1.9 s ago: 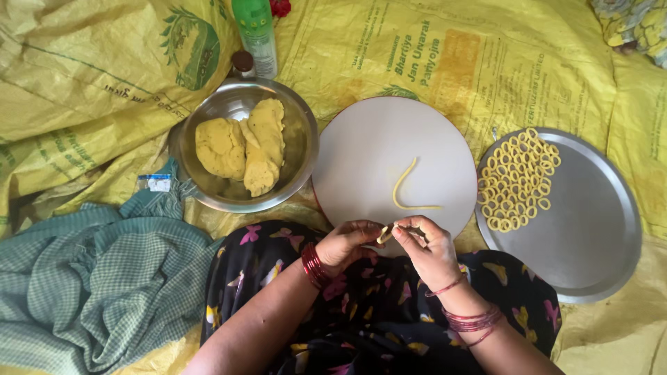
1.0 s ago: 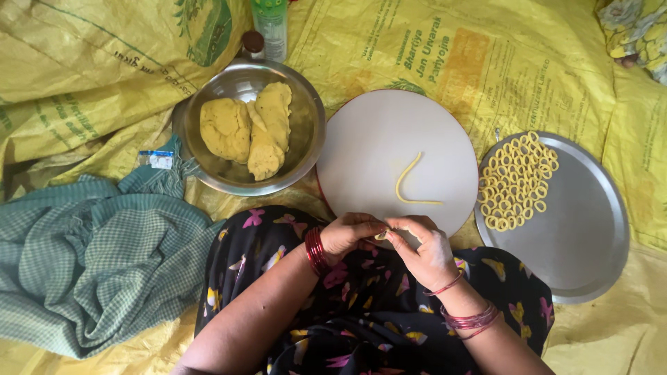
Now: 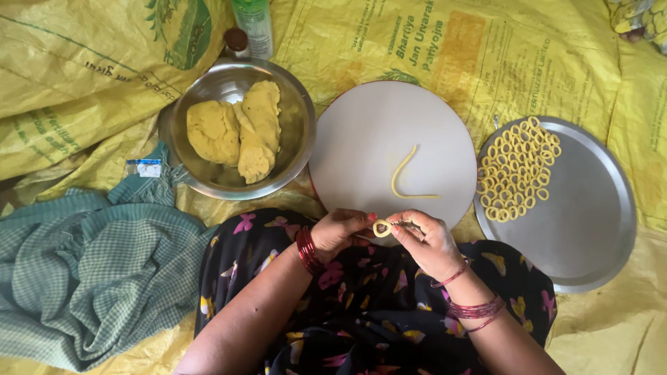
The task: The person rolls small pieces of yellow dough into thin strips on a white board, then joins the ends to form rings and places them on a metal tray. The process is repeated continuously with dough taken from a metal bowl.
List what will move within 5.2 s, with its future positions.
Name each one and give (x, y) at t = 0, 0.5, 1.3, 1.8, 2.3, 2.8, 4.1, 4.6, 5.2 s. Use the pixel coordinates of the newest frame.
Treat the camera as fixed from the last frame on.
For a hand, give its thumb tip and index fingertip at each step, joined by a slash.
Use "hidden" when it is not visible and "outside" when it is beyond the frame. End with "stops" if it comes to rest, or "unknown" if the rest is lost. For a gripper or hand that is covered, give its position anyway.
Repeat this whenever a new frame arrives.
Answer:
yellow dough ring: (381, 228) (384, 232) (384, 226) (387, 228) (391, 227) (392, 227) (494, 229) stops
left hand: (371, 217)/(377, 224) (370, 216)/(378, 223) (364, 208)/(376, 217) (367, 215)/(380, 219) (373, 220)/(382, 224) (372, 219)/(377, 222) (364, 208)/(369, 210) (366, 206)/(371, 209) (356, 197)/(357, 201)
right hand: (394, 231)/(390, 224) (394, 233)/(389, 216) (434, 200)/(417, 192) (391, 236)/(380, 218) (396, 226)/(389, 220) (402, 221)/(390, 221) (492, 225)/(496, 223) (494, 215)/(499, 212) (409, 206)/(406, 201)

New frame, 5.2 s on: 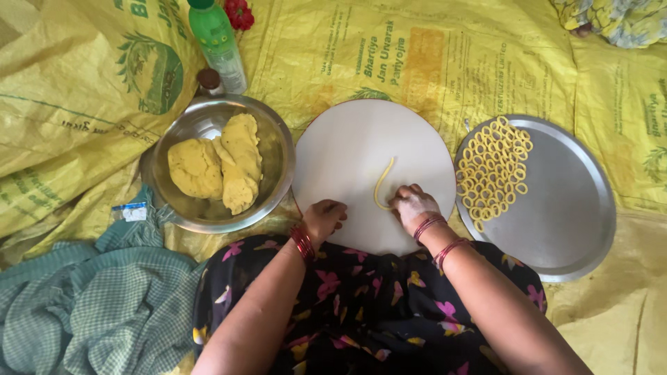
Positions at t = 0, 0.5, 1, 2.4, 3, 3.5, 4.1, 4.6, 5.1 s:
long yellow dough strip: (376, 194) (380, 212) (376, 212) (351, 200) (351, 200) (351, 200) (357, 211) (335, 189) (329, 168)
short yellow dough piece: hidden hidden hidden (379, 219) (374, 223) (377, 216) (432, 203) (364, 195) (364, 195)
left hand: (342, 208)/(344, 211) (361, 220)/(364, 202) (365, 218)/(366, 211) (368, 219)/(376, 213) (367, 218)/(373, 218) (362, 219)/(370, 215) (364, 225)/(366, 206) (332, 180)/(334, 181) (321, 146)/(324, 135)
right hand: (394, 209)/(391, 205) (387, 210)/(385, 214) (382, 219)/(380, 221) (388, 215)/(385, 206) (379, 217)/(370, 212) (391, 211)/(388, 207) (429, 202)/(435, 198) (409, 207)/(412, 201) (400, 210)/(394, 205)

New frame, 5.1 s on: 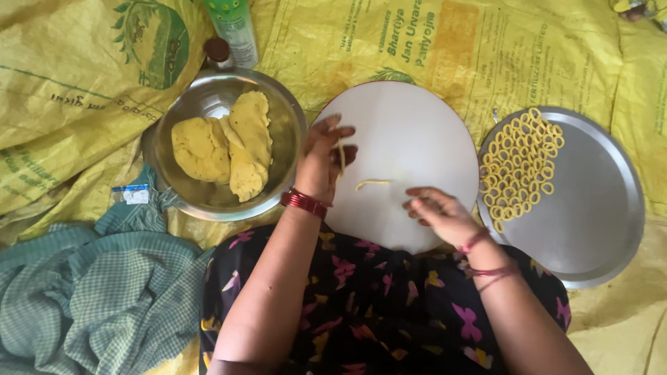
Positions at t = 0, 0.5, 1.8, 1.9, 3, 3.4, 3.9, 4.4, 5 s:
long yellow dough strip: (342, 156) (308, 127) (327, 111) (330, 110) (339, 109) (342, 110) (349, 114) (347, 116) (349, 120)
short yellow dough piece: (372, 182) (372, 182) (371, 191) (370, 192) hidden hidden hidden (384, 160) (382, 191)
left hand: (334, 132)/(338, 119) (299, 104)/(307, 98) (331, 113)/(334, 104) (334, 115)/(336, 103) (345, 118)/(344, 98) (347, 119)/(341, 96) (352, 122)/(348, 99) (346, 118)/(347, 103) (351, 122)/(350, 106)
right hand: (414, 204)/(406, 197) (555, 125)/(565, 83) (347, 182)/(358, 148) (385, 162)/(398, 135) (341, 198)/(346, 161) (355, 141)/(362, 114) (354, 176)/(367, 145) (377, 112)/(395, 90) (405, 175)/(413, 150)

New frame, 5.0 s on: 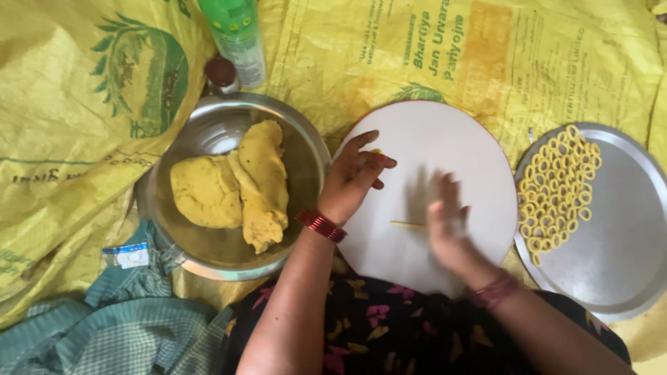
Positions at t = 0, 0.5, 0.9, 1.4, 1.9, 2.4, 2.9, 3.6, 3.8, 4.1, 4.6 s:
long yellow dough strip: (376, 153) (393, 166) (395, 184) (364, 189) (358, 192) stops
short yellow dough piece: (409, 224) (405, 221) (404, 216) (402, 235) (401, 241) (401, 234) (410, 245) (405, 248) (403, 247) (400, 245) (396, 243)
left hand: (380, 159)/(375, 133) (400, 178)/(400, 153) (408, 201)/(402, 166) (356, 203)/(367, 181) (349, 213)/(342, 200) (396, 240)/(385, 224) (367, 222)/(362, 214) (361, 212)/(362, 211) (360, 212)/(360, 211) (361, 215)/(360, 212) (376, 243)/(373, 238)
right hand: (435, 207)/(443, 176) (393, 268)/(414, 226) (391, 254)/(412, 212) (395, 291)/(413, 248) (392, 286)/(411, 243) (400, 263)/(414, 224) (406, 285)/(411, 245) (394, 287)/(399, 246) (389, 265)/(398, 225) (401, 280)/(401, 240) (439, 242)/(435, 222)

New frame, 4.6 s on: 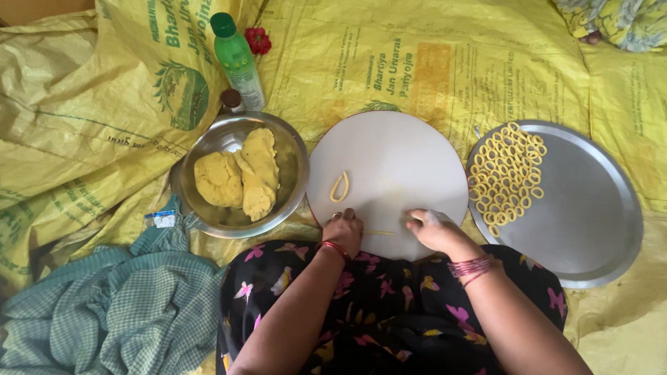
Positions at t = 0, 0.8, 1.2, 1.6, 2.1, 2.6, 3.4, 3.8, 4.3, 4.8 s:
short yellow dough piece: (377, 232) (389, 249) (377, 233) (378, 238) (381, 234) (379, 236) (379, 231) (379, 232) (374, 235) (374, 235)
left hand: (359, 232)/(357, 229) (371, 229)/(376, 223) (361, 222)/(366, 217) (367, 229)/(370, 225) (378, 237)/(382, 236) (375, 236)/(380, 239) (375, 234)/(379, 233) (372, 230)/(378, 232) stops
right hand: (406, 223)/(405, 211) (396, 240)/(385, 242) (392, 239)/(387, 238) (390, 235)/(387, 232) (383, 233)/(377, 211) (382, 228)/(379, 210) (400, 231)/(400, 194) (401, 230)/(392, 205) (395, 236)/(381, 216) (390, 241)/(375, 217)

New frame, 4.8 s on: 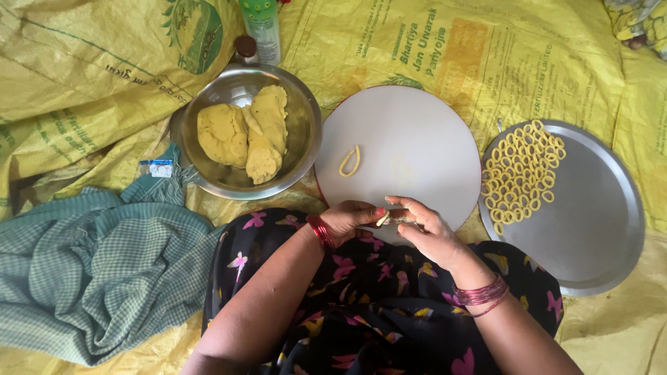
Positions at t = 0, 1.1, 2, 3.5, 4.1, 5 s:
long yellow dough strip: (350, 161) (350, 161) (350, 161) (348, 169) (388, 217) (380, 203)
short yellow dough piece: (382, 219) (389, 212) (475, 181) (493, 205) hidden hidden
left hand: (381, 209)/(386, 218) (382, 207)/(383, 213) (372, 197)/(378, 207) (345, 188)/(343, 181) (379, 204)/(382, 208) (367, 181)/(372, 184)
right hand: (400, 228)/(387, 201) (397, 217)/(390, 213) (481, 189)/(474, 183) (489, 201)/(494, 202) (385, 220)/(381, 200) (390, 218)/(386, 209)

